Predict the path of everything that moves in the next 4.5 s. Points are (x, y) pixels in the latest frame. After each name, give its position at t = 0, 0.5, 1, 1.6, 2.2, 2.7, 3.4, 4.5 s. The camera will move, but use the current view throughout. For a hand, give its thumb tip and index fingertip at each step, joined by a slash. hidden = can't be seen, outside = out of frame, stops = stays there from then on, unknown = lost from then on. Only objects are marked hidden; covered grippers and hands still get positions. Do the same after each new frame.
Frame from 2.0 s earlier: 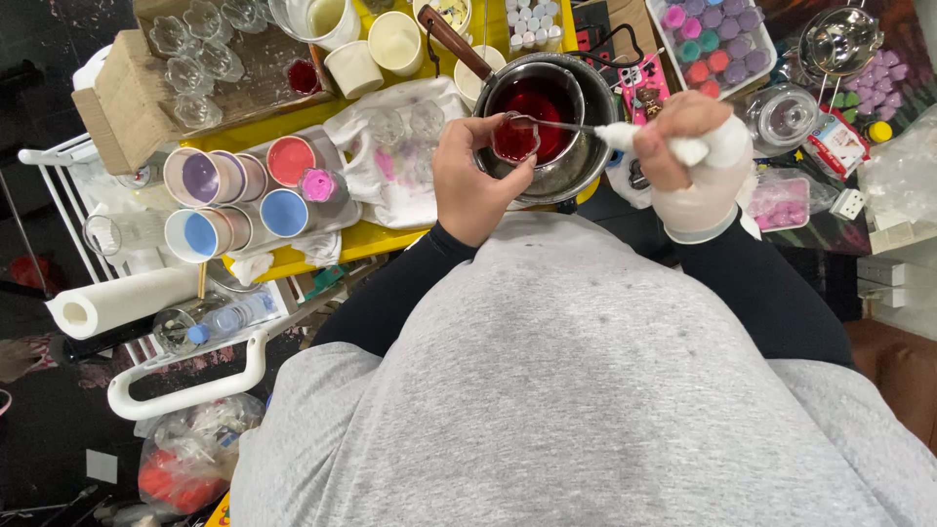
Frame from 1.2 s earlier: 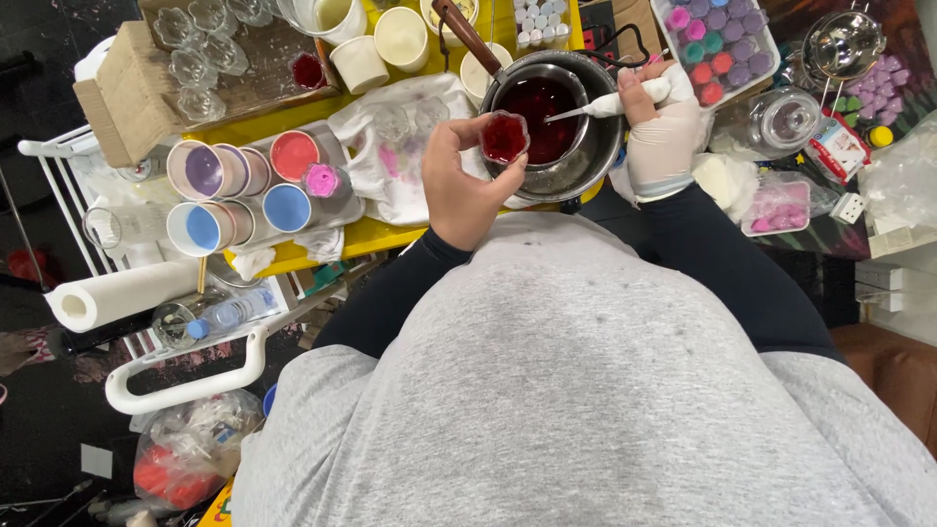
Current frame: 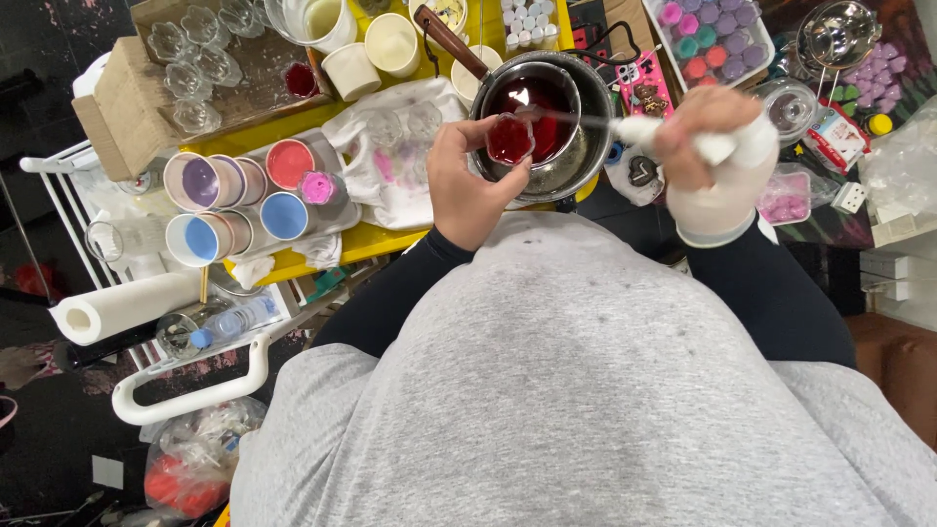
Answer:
metal spoon with white wrapped handle: (624, 129) (591, 102) (616, 84) (613, 135) (596, 97) (614, 79) (635, 116) (634, 72)
right hand: (665, 131)/(684, 132) (612, 72)/(625, 76) (672, 49)/(677, 61) (648, 132)/(670, 130) (623, 69)/(631, 74) (673, 42)/(676, 51) (693, 112)/(704, 105) (700, 29)/(703, 41)

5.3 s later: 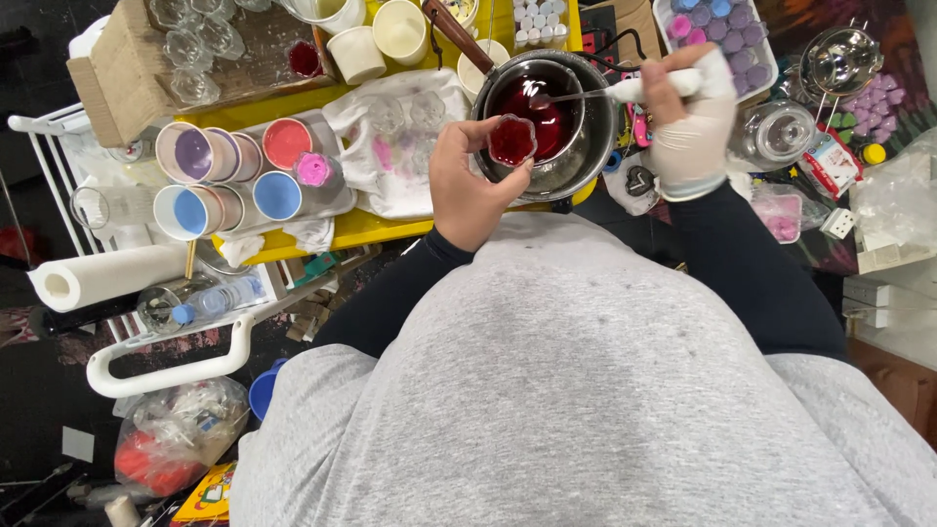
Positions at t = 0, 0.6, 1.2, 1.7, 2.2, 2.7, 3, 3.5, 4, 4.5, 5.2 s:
metal spoon with white wrapped handle: (615, 91) (607, 88) (630, 128) (617, 105) (618, 103) (645, 111) (648, 132) (606, 109) (619, 99) (645, 108) (634, 149)
flower-shaped glass cup with red wax: (511, 141) (509, 143) (530, 140) (532, 138) (524, 141) (532, 136) (537, 133) (531, 129) stops
left hand: (523, 162)/(494, 126) (522, 163)/(491, 130) (542, 160)/(512, 122) (544, 161)/(515, 120) (537, 162)/(509, 125) (542, 159)/(513, 123) (549, 154)/(519, 117) (542, 152)/(513, 114) stops
right hand: (650, 66)/(660, 74) (659, 50)/(661, 59) (679, 118)/(696, 124) (645, 84)/(657, 88) (669, 70)/(670, 81) (713, 84)/(714, 103) (697, 136)/(718, 141) (629, 87)/(644, 91) (673, 67)/(678, 78) (716, 81)/(718, 102) (663, 172)/(690, 172)

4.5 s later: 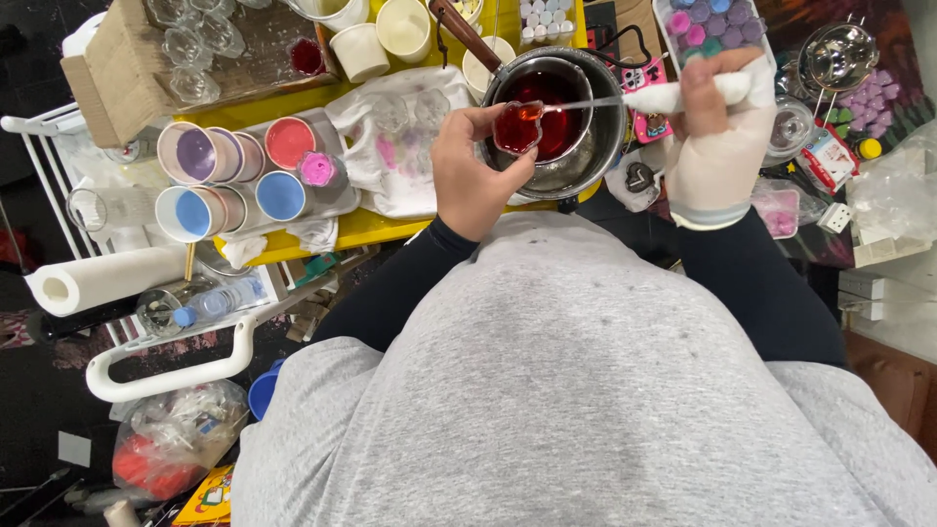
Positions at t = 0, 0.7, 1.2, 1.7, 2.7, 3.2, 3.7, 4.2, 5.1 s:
metal spoon with white wrapped handle: (630, 100) (618, 141) (643, 107) (605, 118) (655, 103) (613, 140) (566, 157) stops
flower-shaped glass cup with red wax: (517, 127) (511, 124) (504, 124) (495, 128) (508, 134) (522, 135) stops
left hand: (526, 150)/(498, 112) (523, 146)/(494, 107) (515, 148)/(487, 108) (509, 149)/(477, 110) (518, 155)/(491, 119) (531, 156)/(506, 118) stops
right hand: (699, 71)/(702, 92) (647, 163)/(673, 162) (696, 87)/(708, 90) (609, 132)/(628, 118) (700, 84)/(706, 86) (637, 166)/(659, 152) (567, 194)/(580, 169) stops

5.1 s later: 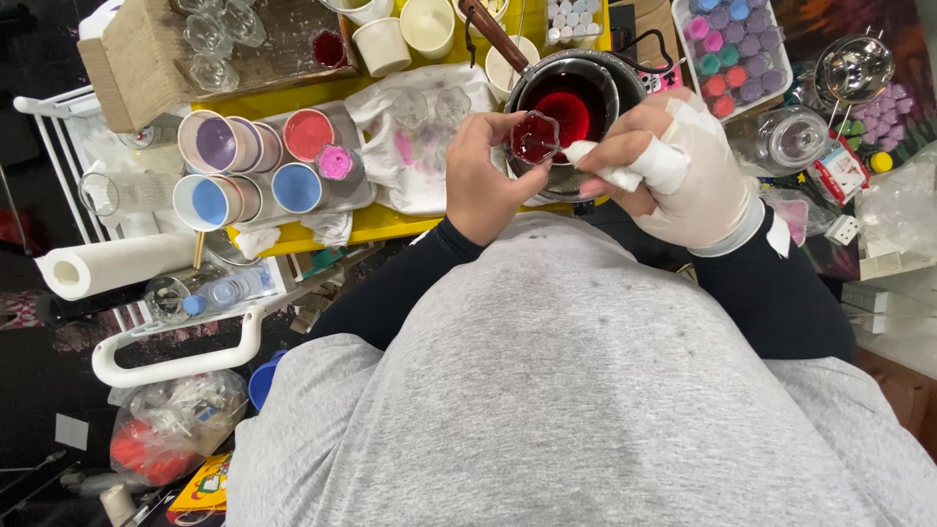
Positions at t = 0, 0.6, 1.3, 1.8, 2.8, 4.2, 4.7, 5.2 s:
metal spoon with white wrapped handle: (577, 152) (601, 130) (595, 136) (598, 139) (648, 115) (579, 73) stops
flower-shaped glass cup with red wax: (533, 138) (532, 138) (530, 140) (528, 137) (514, 136) (236, 9) (248, 18) (265, 32)
left hand: (541, 160)/(517, 120) (542, 160)/(518, 119) (540, 162)/(516, 122) (538, 159)/(514, 121) (526, 157)/(500, 118) (262, 18)/outside (274, 34)/(233, 7) (281, 49)/(249, 19)
right hand: (577, 187)/(591, 165) (618, 164)/(628, 145) (614, 168)/(620, 151) (617, 177)/(624, 157) (679, 133)/(712, 117) (597, 67)/(612, 64) (582, 66)/(597, 66) (585, 70)/(600, 67)

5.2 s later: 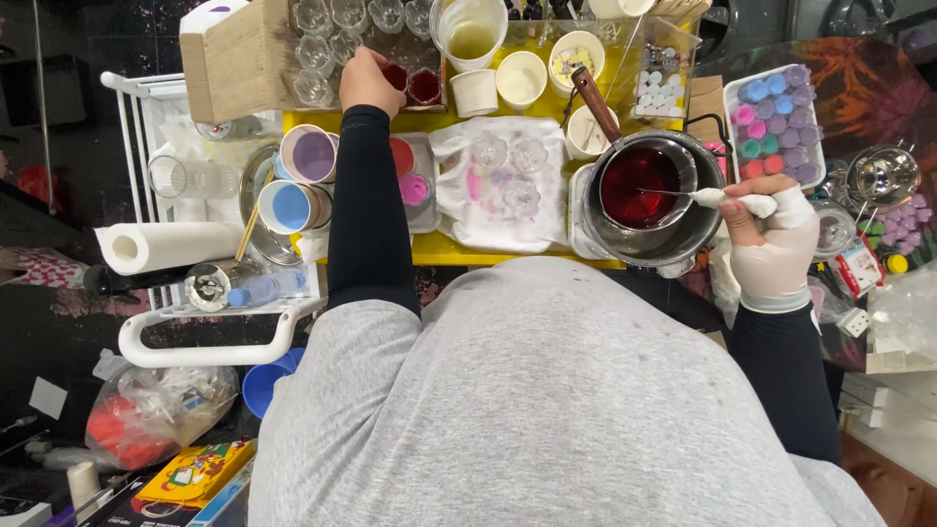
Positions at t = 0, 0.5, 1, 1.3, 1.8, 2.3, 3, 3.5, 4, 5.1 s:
metal spoon with white wrapped handle: (704, 196) (701, 194) (702, 196) (707, 199) (694, 204) (719, 222) (704, 240) (702, 237) (701, 237) (725, 234)
left hand: (398, 96)/(378, 64) (404, 97)/(378, 66) (392, 75)/(371, 63) (402, 86)/(411, 61) (432, 261)/(434, 239) (400, 282)/(386, 270) (383, 278)/(366, 273) (546, 152)/(545, 126) (604, 102)/(608, 85) (583, 100)/(587, 83)
right hand: (721, 199)/(734, 199) (717, 196)/(732, 196) (718, 197)/(733, 197) (725, 198)/(738, 198) (716, 208)/(729, 207) (750, 219)/(762, 223) (734, 266)/(749, 262) (731, 261)/(744, 249) (726, 258)/(736, 248) (772, 253)/(780, 242)

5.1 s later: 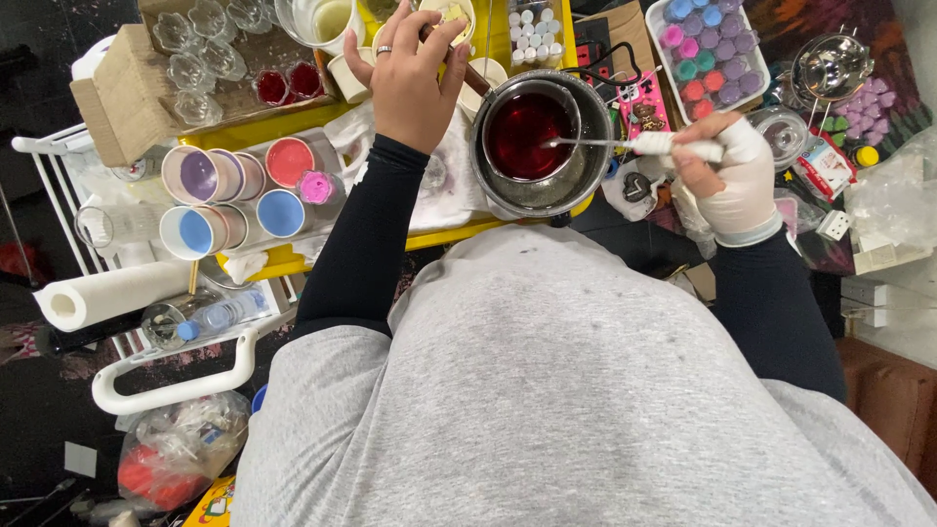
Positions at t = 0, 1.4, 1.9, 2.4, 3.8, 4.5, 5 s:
metal spoon with white wrapped handle: (635, 143) (586, 140) (600, 134) (626, 135) (619, 96) (634, 100) (643, 121)
empty clear flower-shaped glass cup: (433, 173) (433, 173) (433, 173) (433, 173) (433, 173) (457, 160) (472, 154)
left hand: (462, 46)/(460, 28) (454, 47)/(446, 22) (451, 46)/(449, 20) (451, 46)/(447, 23) (458, 176)/(421, 146) (483, 169)/(439, 147) (504, 174)/(459, 126)
right hand: (681, 150)/(688, 137) (625, 128)/(625, 127) (639, 137)/(644, 125) (670, 143)/(673, 139) (646, 85)/(649, 74) (680, 91)/(676, 83) (683, 115)/(682, 108)

